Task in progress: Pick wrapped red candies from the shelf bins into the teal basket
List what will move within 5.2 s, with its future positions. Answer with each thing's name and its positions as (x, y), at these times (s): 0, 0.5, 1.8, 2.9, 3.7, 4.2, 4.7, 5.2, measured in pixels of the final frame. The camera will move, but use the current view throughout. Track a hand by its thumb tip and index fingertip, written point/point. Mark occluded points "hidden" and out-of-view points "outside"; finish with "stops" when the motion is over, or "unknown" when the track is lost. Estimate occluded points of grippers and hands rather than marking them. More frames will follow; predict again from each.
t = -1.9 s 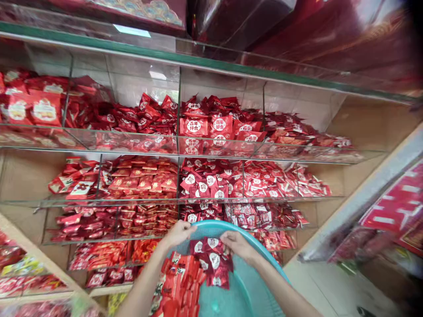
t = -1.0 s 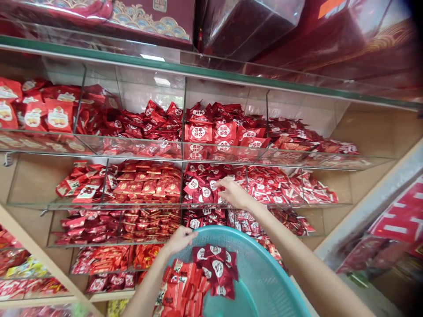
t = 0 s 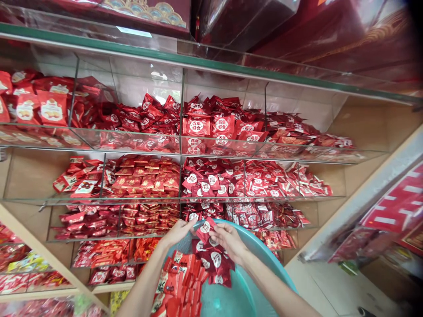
teal plastic basket: (229, 276) (229, 278) (227, 282) (225, 263) (225, 266) (226, 267) stops
dark red candy with white round label: (206, 228) (203, 229) (207, 233) (210, 238) stops
dark red candy with white round label: hidden hidden hidden hidden (213, 180) (214, 180) (214, 195) (228, 241)
left hand: (198, 220)/(196, 237) (199, 237)/(193, 240) (200, 231)/(196, 239) (198, 221)/(189, 237) (197, 223)/(190, 239) (194, 220)/(189, 238) stops
right hand: (215, 226)/(217, 228) (209, 233)/(210, 234) (213, 229)/(217, 236) (220, 197)/(218, 197) (199, 190)/(209, 186) (207, 189)/(212, 181) (219, 199)/(220, 189) (231, 236)/(233, 231)

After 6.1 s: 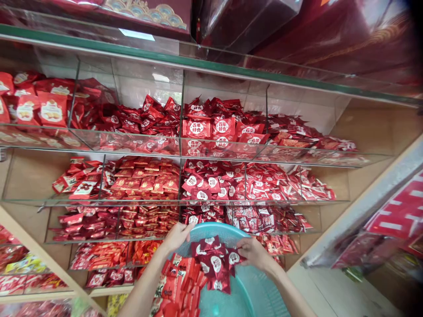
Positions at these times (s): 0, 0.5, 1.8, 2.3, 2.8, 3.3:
teal plastic basket: (226, 278) (226, 277) (225, 269) (227, 269) (228, 274) (227, 278)
dark red candy with white round label: (233, 258) (227, 250) hidden hidden hidden hidden
dark red candy with white round label: hidden hidden (232, 191) (232, 192) (234, 192) (214, 229)
right hand: (236, 252)/(238, 247) (232, 247)/(233, 241) (238, 242)/(235, 239) (233, 193)/(237, 196) (238, 192)/(241, 198) (220, 229)/(223, 236)

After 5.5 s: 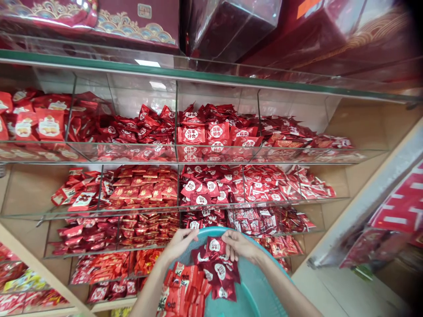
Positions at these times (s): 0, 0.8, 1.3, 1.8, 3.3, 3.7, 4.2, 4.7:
teal plastic basket: (229, 281) (229, 273) (228, 276) (230, 282) (232, 286) (232, 284) (233, 289) (233, 291)
red candy with white round label: hidden (216, 196) (213, 197) (220, 239) (225, 272) (226, 266) (225, 269) (225, 270)
right hand: (221, 235)/(225, 241) (212, 193)/(218, 201) (209, 194)/(213, 202) (224, 237)/(228, 247) (231, 266)/(235, 269) (233, 257)/(238, 263) (227, 259)/(235, 268) (227, 255)/(239, 266)

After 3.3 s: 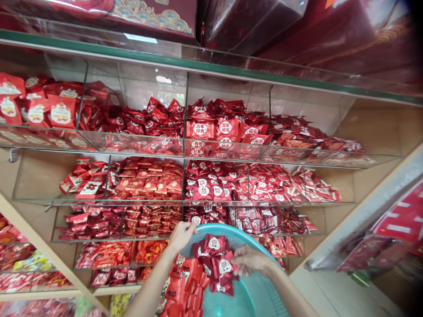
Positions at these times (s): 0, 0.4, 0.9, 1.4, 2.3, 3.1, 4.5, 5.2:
teal plastic basket: (231, 279) (231, 277) (231, 281) (232, 283) (233, 282) (233, 283) (229, 264) (230, 275)
right hand: (230, 260)/(234, 263) (233, 252)/(237, 258) (227, 254)/(234, 262) (227, 249)/(238, 260) (233, 295)/(234, 296) (236, 299)/(232, 294) (218, 185)/(225, 186) (214, 193)/(222, 184)

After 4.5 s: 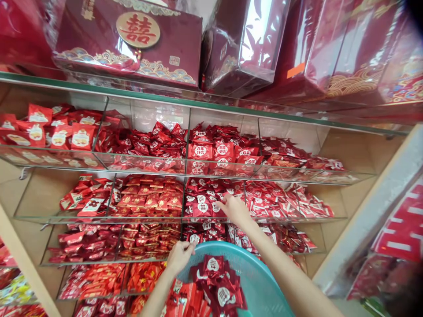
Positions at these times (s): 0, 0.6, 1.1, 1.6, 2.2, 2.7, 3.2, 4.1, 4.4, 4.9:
teal plastic basket: (230, 289) (232, 302) (238, 310) (237, 313) (234, 306) (233, 298) (231, 296) (231, 315) stops
dark red candy with white round label: hidden (219, 205) (236, 226) (234, 280) (223, 286) hidden hidden hidden hidden hidden
red candy with white round label: hidden hidden hidden hidden hidden hidden (215, 214) (215, 247) (212, 247) (210, 247)
left hand: (196, 241)/(194, 256) (196, 242)/(194, 255) (197, 242)/(195, 256) (196, 242)/(195, 256) (196, 242)/(194, 256) (195, 242)/(194, 256) (195, 242)/(194, 256) (197, 244)/(197, 255) (201, 249)/(199, 260) (202, 251)/(198, 261)
right hand: (218, 202)/(224, 203) (214, 210)/(221, 201) (228, 237)/(227, 219) (241, 289)/(232, 267) (228, 290)/(219, 277) (216, 286)/(214, 272) (213, 208)/(218, 219) (225, 247)/(226, 254) (222, 248)/(223, 255) (218, 255)/(218, 263)

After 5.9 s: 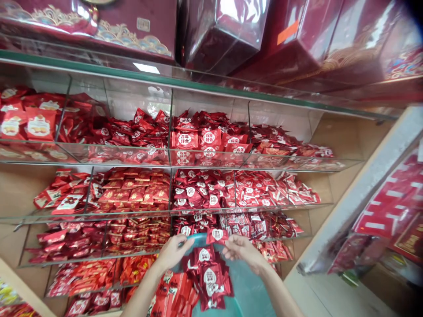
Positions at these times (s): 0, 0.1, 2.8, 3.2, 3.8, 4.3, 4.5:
teal plastic basket: (218, 284) (219, 281) (223, 291) (225, 295) (221, 287) (224, 285) (225, 286)
red candy with white round label: (217, 235) (217, 237) (226, 236) (235, 260) (226, 261) stops
right hand: (226, 240)/(228, 247) (226, 241)/(230, 248) (234, 240)/(239, 246) (239, 264)/(247, 269) (231, 265)/(233, 267) (223, 217)/(226, 225) (215, 194)/(216, 191)

